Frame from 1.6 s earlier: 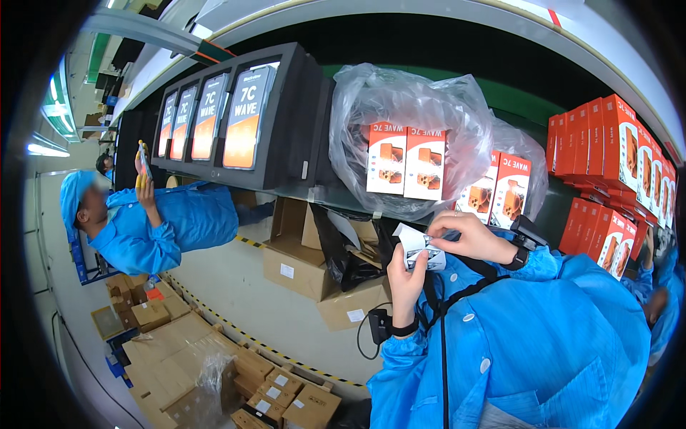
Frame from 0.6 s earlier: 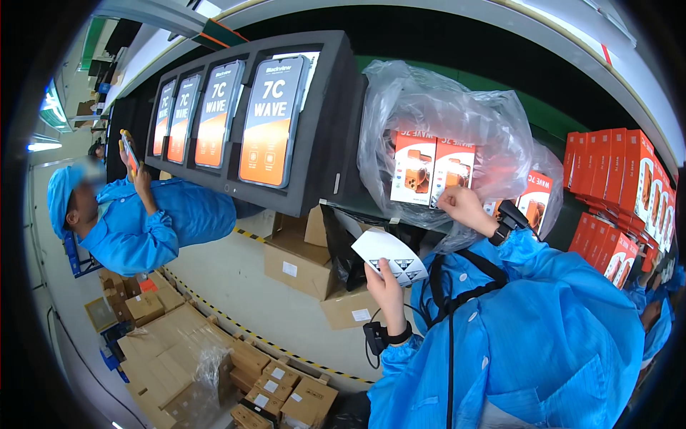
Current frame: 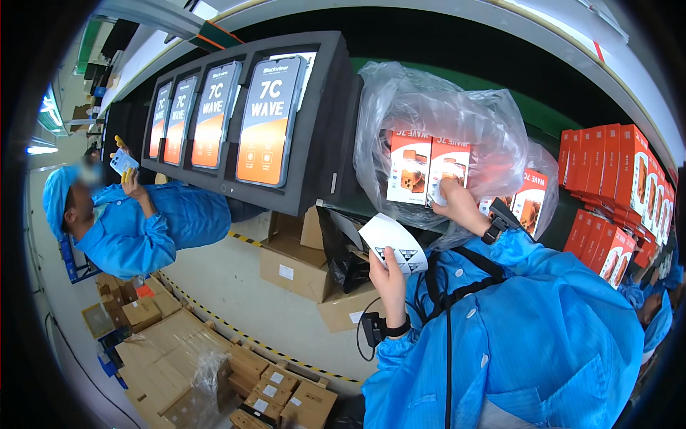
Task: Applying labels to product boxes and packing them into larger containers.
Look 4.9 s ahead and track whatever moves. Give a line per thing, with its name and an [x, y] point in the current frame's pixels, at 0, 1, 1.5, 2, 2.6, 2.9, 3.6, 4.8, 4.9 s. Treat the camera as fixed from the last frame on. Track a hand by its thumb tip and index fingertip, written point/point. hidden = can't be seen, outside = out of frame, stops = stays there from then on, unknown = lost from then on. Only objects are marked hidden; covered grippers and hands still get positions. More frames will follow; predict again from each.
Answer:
white sheet of triangular labels: [392, 243] [403, 230] [363, 228] [363, 234] [377, 235] [394, 204] [381, 214] [589, 273] [617, 271]
double stack of orange phone boxes: [428, 169] [428, 169] [428, 169] [428, 169] [428, 169] [428, 169] [447, 173] [626, 254] [645, 261]
small triangular label: hidden [411, 224] [402, 208] [396, 200] [398, 195] hidden hidden hidden hidden
left hand: [387, 249]/[384, 244] [411, 232]/[410, 227] [368, 242]/[363, 243] [367, 247]/[362, 248] [378, 250]/[373, 247] [393, 206]/[397, 203] [382, 220]/[388, 199] [593, 277]/[583, 249] [621, 266]/[614, 252]
right hand: [434, 203]/[444, 196] [419, 230]/[419, 222] [408, 209]/[409, 208] [401, 199]/[405, 199] [406, 199]/[414, 191] [443, 188]/[452, 167] [489, 224]/[511, 182] [631, 302]/[628, 273] [650, 293]/[647, 270]

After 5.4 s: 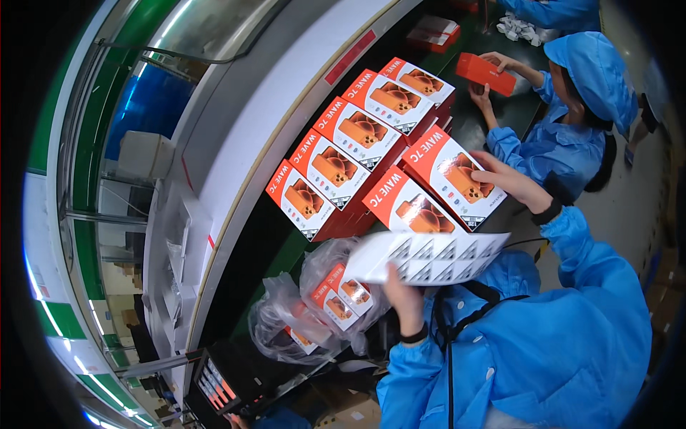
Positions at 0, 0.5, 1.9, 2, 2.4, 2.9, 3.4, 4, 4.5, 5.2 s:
white sheet of triangular labels: [427, 258] hidden hidden hidden hidden hidden hidden hidden hidden [345, 350]
double stack of orange phone boxes: [434, 191] [430, 201] [437, 200] [438, 201] [438, 214] [439, 204] [398, 271] [349, 213] [354, 197] [342, 209]
left hand: [384, 267]/[387, 254] [320, 237]/[324, 226] [340, 196]/[347, 189] [341, 196]/[348, 188] [353, 215]/[359, 205] [373, 289]/[375, 273] [340, 267]/[344, 256] [343, 232]/[351, 223] [348, 240]/[355, 230] [352, 356]/[344, 355]
right hand: [472, 175]/[466, 162] [440, 229]/[434, 181] [438, 218]/[429, 171] [439, 218]/[430, 171] [476, 162]/[468, 136] [456, 185]/[441, 201] [419, 226]/[410, 234] [408, 193]/[394, 192] [418, 189]/[407, 187] [391, 294]/[387, 298]

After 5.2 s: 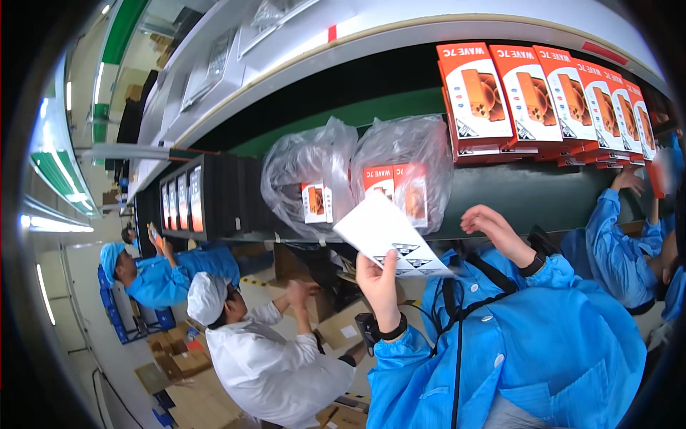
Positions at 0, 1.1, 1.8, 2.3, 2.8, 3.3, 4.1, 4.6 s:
white sheet of triangular labels: [388, 238] [350, 236] [398, 269] [402, 271] [408, 264] [374, 244] [356, 263] [338, 268]
small triangular label: hidden [355, 242] [386, 209] [409, 225] [406, 227] [390, 225] [390, 225] hidden
small triangular label: hidden hidden hidden hidden hidden hidden [362, 256] [375, 237]
left hand: [393, 250]/[381, 243] [354, 247]/[348, 241] [429, 252]/[431, 242] [415, 263]/[414, 257] [407, 270]/[405, 265] [370, 259]/[368, 259] [365, 263]/[366, 259] [345, 268]/[343, 273]
right hand: [477, 217]/[466, 216] [364, 243]/[367, 239] [391, 211]/[393, 208] [413, 225]/[416, 224] [412, 228]/[415, 227] [385, 244]/[389, 246] [372, 261]/[370, 254] [382, 241]/[384, 238]

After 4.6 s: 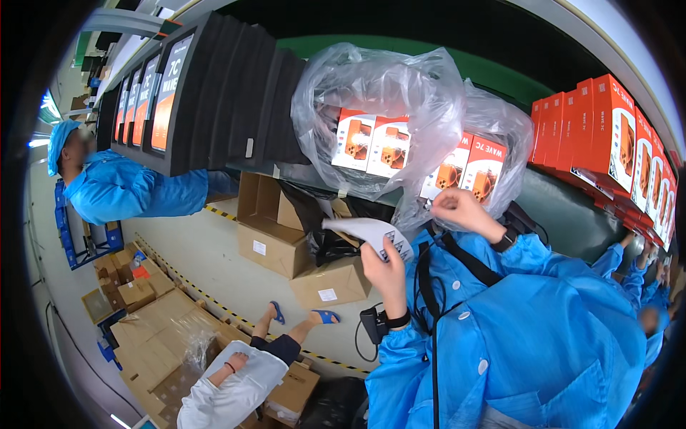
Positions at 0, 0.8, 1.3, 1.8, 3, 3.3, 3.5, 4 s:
white sheet of triangular labels: [373, 236] [371, 229] [385, 239] [372, 239] [334, 207] [334, 208] [336, 207] [351, 208]
small triangular label: hidden hidden hidden [382, 244] [374, 168] [373, 167] [367, 166] [367, 166]
left hand: [386, 239]/[379, 243] [387, 240]/[377, 239] [389, 250]/[384, 246] [381, 245]/[375, 243] [337, 212]/[331, 210] [336, 213]/[330, 210] [339, 213]/[336, 216] [344, 216]/[344, 209]
right hand: [434, 212]/[436, 208] [429, 193]/[433, 193] [424, 244]/[423, 236] [400, 246]/[402, 238] [387, 172]/[391, 172] [386, 172]/[391, 168] [375, 184]/[388, 172] [349, 203]/[350, 197]

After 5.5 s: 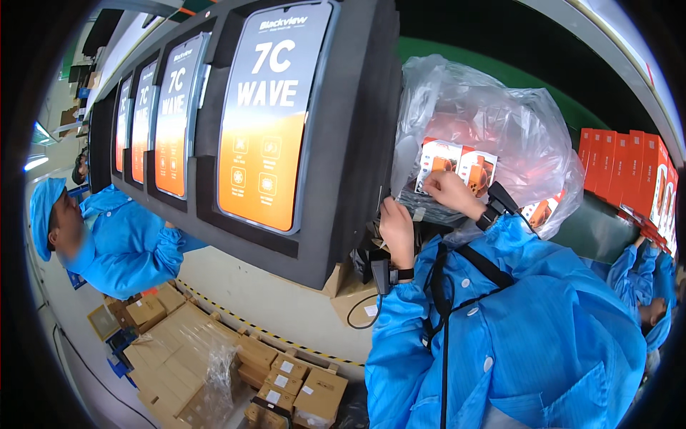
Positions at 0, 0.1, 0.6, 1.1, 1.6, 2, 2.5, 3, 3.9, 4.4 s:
white sheet of triangular labels: [381, 204] [380, 204] [417, 203] [459, 202] [420, 141] [451, 141] [550, 223] [532, 159] [576, 147] [608, 180]
orange WAVE 7C phone box: [476, 172] [476, 172] [476, 172] [476, 172] [465, 157] [506, 158] [588, 212] [540, 184] [575, 191] [618, 254]
orange WAVE 7C phone box: [438, 164] [438, 164] [438, 164] [438, 164] [422, 138] [458, 171] [519, 240] [514, 149] [538, 153] [570, 185]
small pile of orange phone boxes: [541, 211] [541, 211] [541, 211] [541, 211] [541, 211] [541, 211] [541, 211] [508, 175] [524, 169] [592, 239]
left hand: [397, 203]/[393, 201] [396, 203]/[391, 201] [398, 208]/[393, 204] [448, 223]/[448, 209] [399, 145]/[394, 138] [414, 146]/[410, 132] [488, 240]/[487, 208] [493, 163]/[480, 150] [510, 137]/[502, 141] [548, 177]/[536, 171]
right hand: [426, 188]/[428, 187] [425, 189]/[427, 187] [423, 189]/[426, 187] [467, 184]/[473, 183] [466, 152]/[460, 161] [504, 164]/[493, 149] [589, 217]/[579, 202] [538, 198]/[540, 189] [585, 194]/[559, 174] [624, 262]/[617, 250]

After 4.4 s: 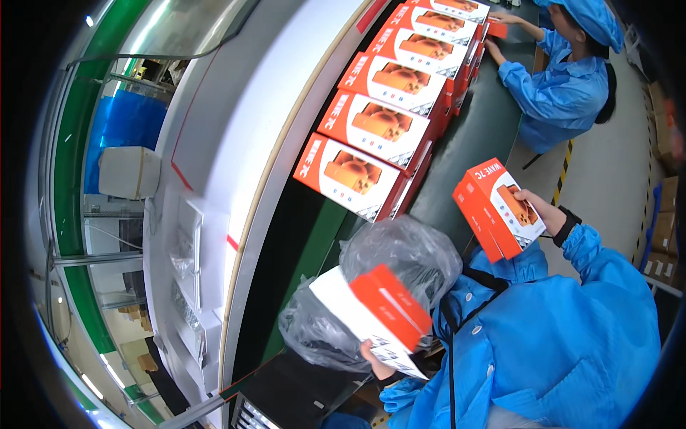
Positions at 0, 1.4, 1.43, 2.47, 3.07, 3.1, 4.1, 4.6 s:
white sheet of triangular labels: [362, 322] [467, 229] [466, 229] [409, 255] [435, 241] stops
orange WAVE 7C phone box: [502, 206] [501, 148] [501, 148] [501, 148] [501, 148] [501, 148] hidden hidden
orange WAVE 7C phone box: [390, 305] [487, 174] stops
small pile of orange phone boxes: [488, 220] [489, 172] stops
clear plastic bag: [319, 327] [319, 327] [319, 327] [378, 344] [440, 391] [450, 381] [468, 389] [425, 342]
clear plastic bag: [402, 260] [409, 283] [410, 282] [434, 313] [483, 358] [492, 350] [478, 381] [433, 334]
left hand: [365, 341]/[376, 324] [450, 283]/[442, 276] [453, 288]/[446, 279] [437, 370]/[440, 368] [518, 352]/[517, 344] [537, 340]/[538, 331] [484, 369]/[474, 375] [427, 338]/[428, 338]
right hand: [517, 192]/[503, 194] [483, 242]/[476, 241] [482, 243]/[475, 241] [431, 259]/[424, 251] [451, 371]/[429, 375] [465, 378]/[445, 388] [479, 375]/[476, 376] [494, 302]/[493, 305]

